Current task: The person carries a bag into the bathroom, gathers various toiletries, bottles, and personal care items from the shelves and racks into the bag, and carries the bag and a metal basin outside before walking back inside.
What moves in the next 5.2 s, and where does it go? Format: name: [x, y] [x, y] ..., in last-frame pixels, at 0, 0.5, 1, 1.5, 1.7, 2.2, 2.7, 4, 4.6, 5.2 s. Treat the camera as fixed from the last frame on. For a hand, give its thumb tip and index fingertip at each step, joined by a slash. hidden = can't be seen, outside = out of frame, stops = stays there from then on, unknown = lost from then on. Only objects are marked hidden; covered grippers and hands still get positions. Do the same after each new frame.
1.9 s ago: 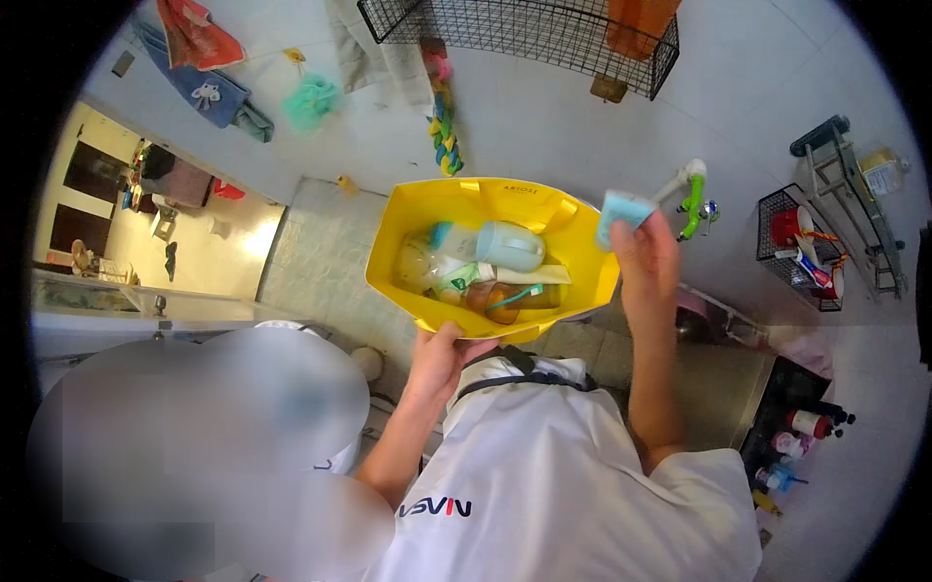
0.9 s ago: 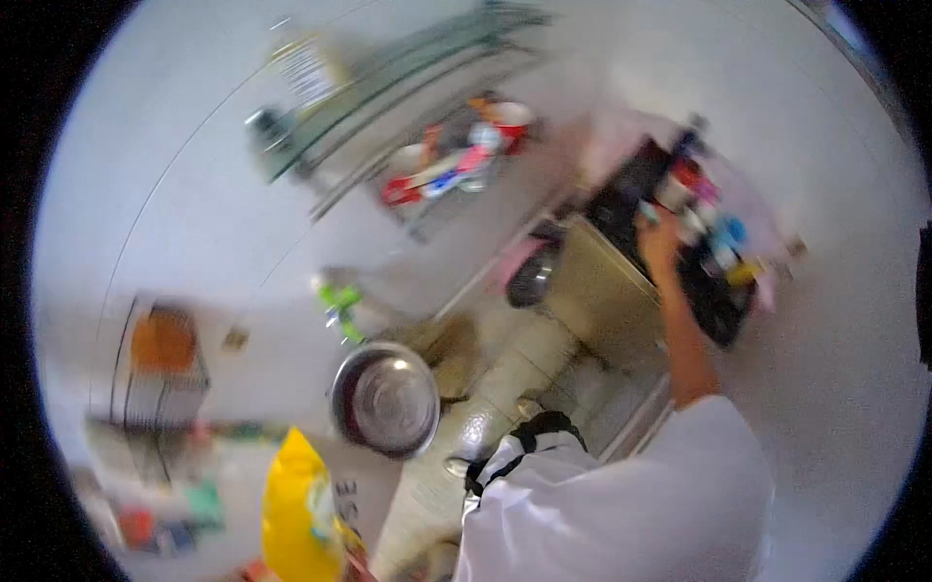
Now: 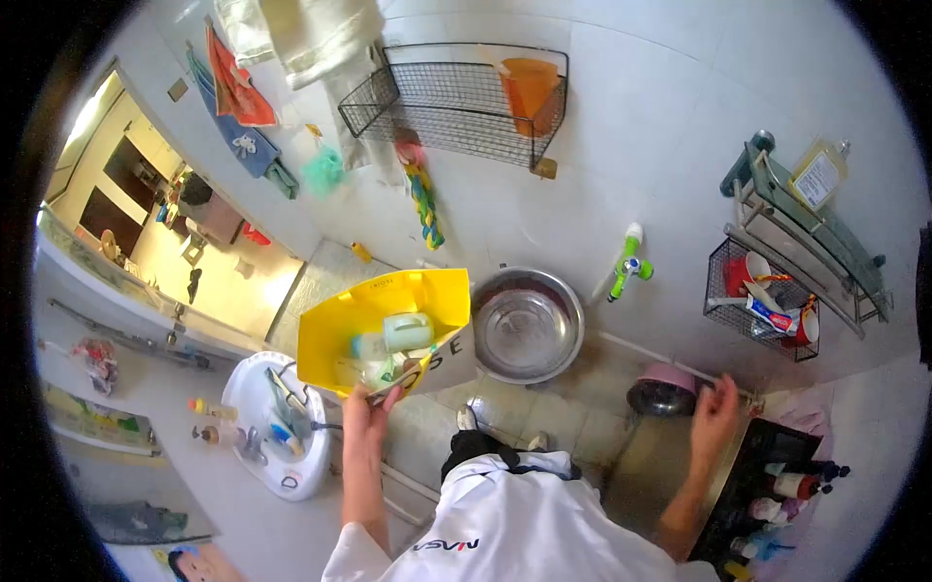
yellow and white shopping bag: [387, 335] [370, 322] [390, 322] [399, 333] [417, 333] [416, 331] [433, 327] [375, 321] [317, 366] [266, 299]
orange plastic holder cup: [530, 95] [536, 97] [538, 73] [813, 315] [831, 463] [809, 556] [769, 566] hidden hidden hidden
metal basin on wooden stand: [523, 326] [523, 326] [523, 326] [523, 326] [523, 326] [523, 326] [523, 326] [539, 322] [536, 325] [474, 328]
left hand: [367, 385]/[372, 370] [353, 372]/[353, 351] [357, 364]/[366, 356] [367, 366]/[376, 360] [379, 360]/[385, 354] [389, 343]/[394, 338] [393, 350]/[404, 348] [365, 365]/[362, 357] [313, 440]/[307, 432] [256, 359]/[254, 347]
right hand: [711, 393]/[729, 380] [483, 73]/[538, 50] [517, 70]/[575, 47] [836, 338]/[861, 303] [840, 467]/[857, 464] [815, 552]/[817, 561] [771, 567]/[788, 562] [569, 359]/[557, 363] [564, 365]/[555, 368] [523, 343]/[515, 350]

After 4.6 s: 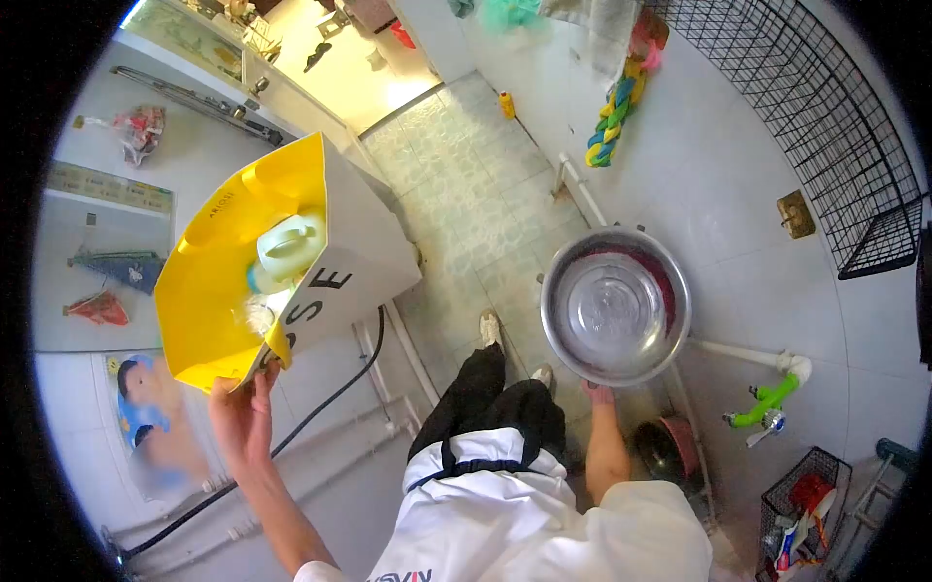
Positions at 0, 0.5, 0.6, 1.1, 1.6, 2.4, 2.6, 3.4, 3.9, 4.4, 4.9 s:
yellow and white shopping bag: [284, 262] [251, 147] [240, 116] [248, 13] outside outside [231, 5] [222, 41] [225, 28] [229, 16] outside
metal basin on wooden stand: [615, 307] [546, 272] [525, 251] [434, 110] [366, 45] [298, 16] [294, 16] outside outside outside outside
left hand: [228, 372]/[237, 345] [206, 233]/[218, 209] [203, 179]/[217, 159] [222, 21]/[230, 11] outside outside [218, 8]/[222, 6] [218, 43]/[217, 49] [218, 31]/[218, 34] [226, 18]/[226, 20] [254, 1]/[255, 3]
right hand: [609, 367]/[599, 361] [585, 326]/[573, 324] [568, 303]/[555, 304] [467, 147]/[468, 155] [402, 45]/[397, 51] [313, 16]/[312, 17] [310, 14]/[308, 16] outside outside outside outside

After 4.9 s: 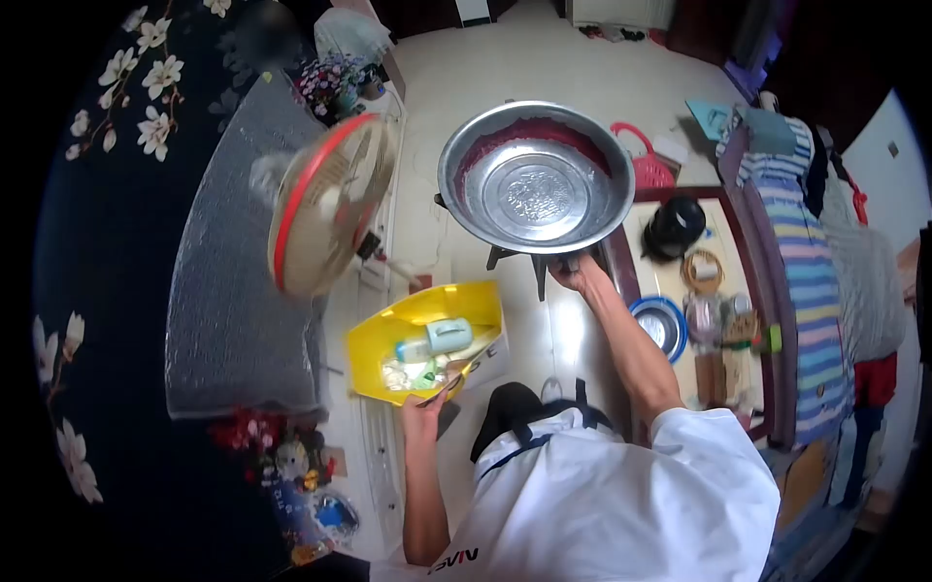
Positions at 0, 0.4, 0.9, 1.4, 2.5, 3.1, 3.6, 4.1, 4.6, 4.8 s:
yellow and white shopping bag: [430, 343] [484, 158] [475, 56] [540, 1] [751, 13] [776, 21] [775, 18] [776, 24] [767, 36] [764, 41]
metal basin on wooden stand: [536, 178] [554, 51] [605, 13] [668, 17] [731, 32] [759, 39] [781, 56] [791, 76] [793, 86] [793, 87]
gray door curtain: hidden hidden [739, 27] [739, 27] [739, 27] outside outside outside [709, 6] [709, 6]
left hand: [422, 393]/[418, 376] [478, 183]/[475, 181] [462, 74]/[461, 78] [533, 11]/[532, 12] outside/[745, 3] [774, 14]/[776, 16] [778, 14]/[778, 16] [776, 19]/[776, 21] [764, 29]/[764, 31] [759, 34]/[759, 36]
right hand: [560, 236]/[553, 243] [568, 86]/[565, 89] [611, 34]/[607, 34] [667, 28]/[663, 27] [726, 31]/[724, 31] [754, 39]/[752, 39] [776, 54]/[774, 54] [787, 70]/[784, 70] [783, 72]/[779, 73] [781, 70]/[776, 71]

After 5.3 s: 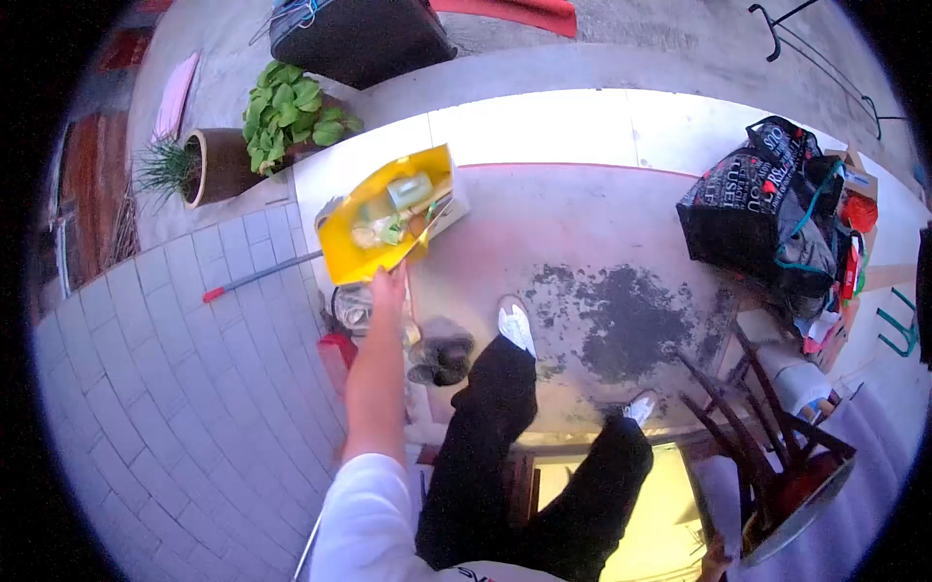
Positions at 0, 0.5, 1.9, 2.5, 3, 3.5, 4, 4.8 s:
yellow and white shopping bag: [393, 212] [386, 245] hidden hidden hidden hidden hidden hidden
left hand: [380, 263]/[379, 251] [397, 342]/[421, 343] outside outside outside outside outside [786, 565]/[785, 564]
right hand: [730, 548]/[715, 541] [638, 557]/[629, 547] outside outside outside outside outside [737, 575]/[735, 576]

